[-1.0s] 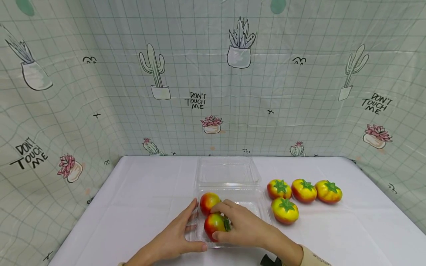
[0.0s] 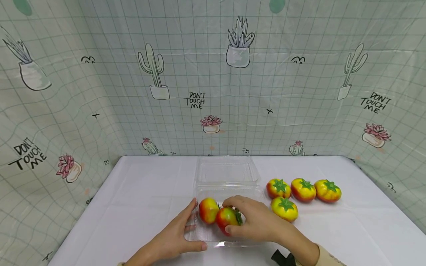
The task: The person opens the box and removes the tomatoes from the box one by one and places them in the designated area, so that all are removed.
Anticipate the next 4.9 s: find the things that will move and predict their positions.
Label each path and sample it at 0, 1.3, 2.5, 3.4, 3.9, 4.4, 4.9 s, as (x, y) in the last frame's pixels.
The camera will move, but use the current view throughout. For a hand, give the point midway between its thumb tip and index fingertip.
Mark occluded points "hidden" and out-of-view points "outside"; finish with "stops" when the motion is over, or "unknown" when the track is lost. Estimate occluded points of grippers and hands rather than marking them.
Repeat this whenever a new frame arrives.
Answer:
red-yellow toy tomato: (228, 221) (275, 195) (300, 196) (309, 203) (311, 209) stops
right hand: (226, 215) (271, 192) (294, 194) (302, 201) (303, 207) stops

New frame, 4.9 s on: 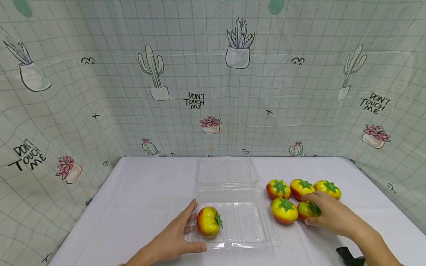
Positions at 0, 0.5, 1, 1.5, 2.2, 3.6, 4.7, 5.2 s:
red-yellow toy tomato: (209, 222) (209, 222) (209, 222) (209, 222) (209, 222) (209, 222) (211, 220) (224, 210)
right hand: (301, 210) (300, 211) (293, 208) (284, 205) (266, 208) (210, 217) (208, 218) (221, 208)

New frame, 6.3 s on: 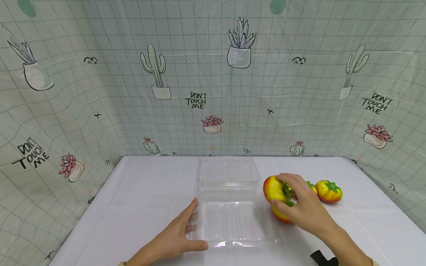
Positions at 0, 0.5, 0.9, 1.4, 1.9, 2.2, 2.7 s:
red-yellow toy tomato: (276, 191) (300, 190) (317, 193) (328, 195) (337, 201) (339, 206) hidden
right hand: (274, 188) (296, 188) (311, 189) (323, 190) (329, 198) (330, 205) unknown

